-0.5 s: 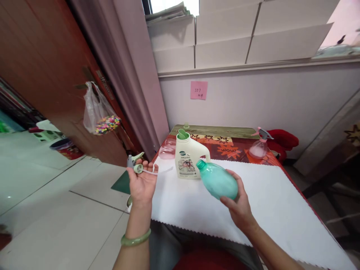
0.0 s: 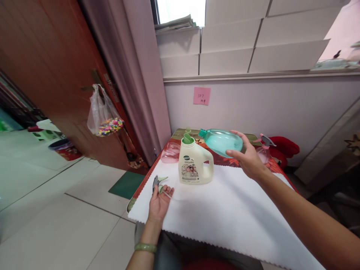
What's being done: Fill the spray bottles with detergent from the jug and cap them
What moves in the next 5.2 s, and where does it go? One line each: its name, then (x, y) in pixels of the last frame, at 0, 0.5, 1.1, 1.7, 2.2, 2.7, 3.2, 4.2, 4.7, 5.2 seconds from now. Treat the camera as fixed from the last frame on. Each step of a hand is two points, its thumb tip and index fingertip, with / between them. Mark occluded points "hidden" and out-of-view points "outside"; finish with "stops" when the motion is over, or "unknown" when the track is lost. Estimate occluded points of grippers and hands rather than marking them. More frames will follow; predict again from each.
teal spray bottle: (222, 143) (211, 135) (212, 134) (214, 132) (216, 130) (216, 128) (214, 126) (208, 125) (203, 126) (200, 124)
left hand: (158, 184)/(161, 186) (154, 184)/(157, 183) (158, 184)/(160, 183) (159, 185)/(161, 183) (159, 185)/(161, 182) (163, 186)/(163, 184) stops
right hand: (226, 151)/(230, 132) (214, 142)/(218, 124) (215, 142)/(218, 122) (218, 140)/(218, 119) (219, 138)/(221, 116) (219, 136)/(219, 114) (218, 135)/(216, 111) (213, 134)/(208, 111) (208, 135)/(203, 110) (203, 131)/(195, 106)

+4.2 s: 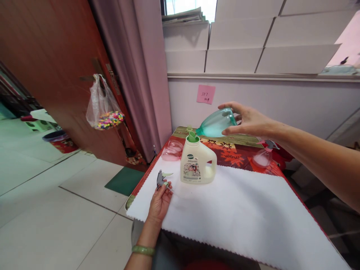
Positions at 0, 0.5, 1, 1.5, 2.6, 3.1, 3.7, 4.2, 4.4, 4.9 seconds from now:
teal spray bottle: (217, 124) (212, 124) (208, 122) (208, 121) (225, 186) (235, 194) (220, 194) (223, 197) (222, 199) (219, 207)
gray and green spray head: (162, 179) (162, 179) (162, 179) (163, 179) (155, 171) (166, 160) (183, 166) (192, 167) stops
left hand: (165, 185)/(165, 183) (165, 185)/(165, 182) (166, 185)/(165, 182) (166, 185)/(165, 182) (155, 176)/(157, 169) (165, 165)/(168, 163) (186, 169)/(188, 166) (194, 172)/(197, 170) (195, 173)/(197, 172) (194, 176)/(198, 174)
right hand: (223, 133)/(217, 108) (217, 134)/(212, 107) (212, 129)/(204, 103) (212, 128)/(205, 102) (239, 187)/(228, 176) (246, 201)/(240, 180) (226, 208)/(228, 183) (218, 213)/(234, 197) (216, 217)/(229, 194) (228, 190)/(207, 216)

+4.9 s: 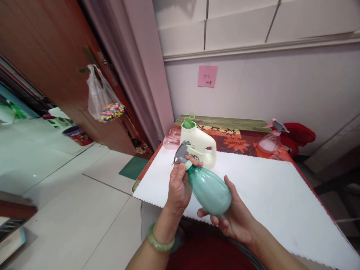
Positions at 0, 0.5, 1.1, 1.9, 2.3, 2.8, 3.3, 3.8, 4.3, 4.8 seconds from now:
teal spray bottle: (210, 191) (200, 186) (205, 189) (210, 188) (206, 188) (205, 187) (203, 194) (175, 181) (159, 155) (159, 156)
gray and green spray head: (183, 154) (175, 153) (178, 155) (182, 154) (179, 154) (179, 155) (178, 156) (158, 153) (177, 157) (176, 159)
left hand: (184, 162)/(190, 160) (177, 159)/(183, 162) (178, 160)/(186, 159) (184, 160)/(192, 159) (181, 159)/(188, 158) (182, 161)/(188, 159) (179, 161)/(186, 159) (177, 178)/(166, 167) (165, 159)/(173, 153) (163, 160)/(153, 143)
right hand: (222, 175)/(200, 199) (194, 211)/(216, 175) (204, 201)/(221, 180) (225, 175)/(199, 200) (199, 208)/(219, 177) (229, 179)/(204, 181) (217, 181)/(194, 194) (201, 195)/(200, 179) (216, 191)/(217, 188) (215, 192)/(215, 191)

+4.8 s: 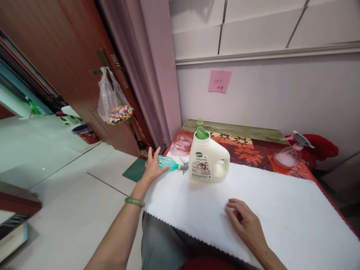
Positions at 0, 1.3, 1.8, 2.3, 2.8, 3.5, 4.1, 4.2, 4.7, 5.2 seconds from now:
teal spray bottle: (166, 164) (180, 148) stops
pink spray bottle: (288, 157) (288, 157) (288, 157) (289, 156) (306, 153) (239, 229) (230, 235) (230, 233) (233, 222) (225, 202)
gray and pink spray head: (301, 141) (301, 141) (301, 141) (301, 140) (330, 127) (227, 173) (224, 198) (218, 193) (208, 178) (186, 157)
left hand: (170, 168)/(161, 149) (183, 152)/(177, 140) unknown
right hand: (229, 211)/(228, 209) (227, 208)/(226, 209) (258, 186)/(254, 183) (277, 155)/(293, 154) (289, 155)/(321, 144) (232, 236)/(229, 192) (233, 203)/(204, 230) (236, 204)/(207, 227) (247, 216)/(208, 202) (216, 219)/(235, 190)

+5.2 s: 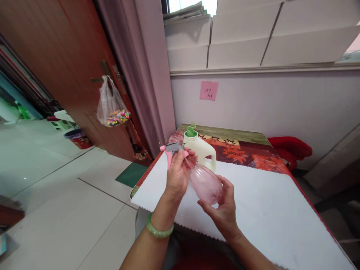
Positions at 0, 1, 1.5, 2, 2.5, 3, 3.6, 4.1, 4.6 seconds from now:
pink spray bottle: (206, 184) (224, 133) (217, 131) (216, 128) (217, 125) (218, 121) (217, 119) (213, 118) (208, 118)
gray and pink spray head: (174, 149) (155, 169) stops
left hand: (182, 149)/(188, 150) (153, 170)/(161, 169) (159, 168)/(163, 169) stops
right hand: (199, 201)/(217, 178) (227, 134)/(229, 123) (219, 131)/(221, 121) (216, 129)/(219, 116) (218, 126)/(220, 114) (219, 122)/(221, 108) (217, 122)/(218, 105) (214, 122)/(213, 104) (208, 122)/(209, 104)

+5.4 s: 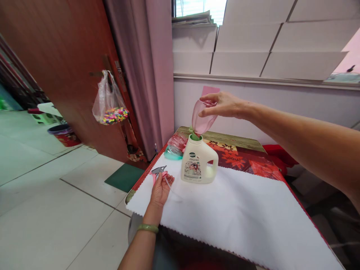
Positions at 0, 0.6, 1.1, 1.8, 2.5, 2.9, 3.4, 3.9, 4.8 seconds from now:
pink spray bottle: (204, 116) (203, 115) (203, 115) (222, 144) (225, 188) (220, 187) (214, 184) (213, 188) (217, 190)
gray and pink spray head: (158, 172) (158, 172) (158, 172) (159, 172) (156, 156) (161, 158) (177, 161) (175, 161) (183, 162)
left hand: (161, 172)/(166, 173) (161, 172)/(166, 173) (161, 172)/(166, 173) (159, 172)/(165, 173) (157, 150)/(165, 153) (166, 152)/(174, 154) (185, 159)/(190, 159) (182, 158)/(187, 159) (193, 163)/(197, 163)
right hand: (199, 115)/(198, 103) (198, 114)/(198, 103) (198, 113)/(199, 102) (231, 136)/(227, 140) (236, 193)/(232, 176) (229, 193)/(227, 175) (209, 203)/(226, 177) (206, 204)/(227, 182) (207, 206)/(231, 184)

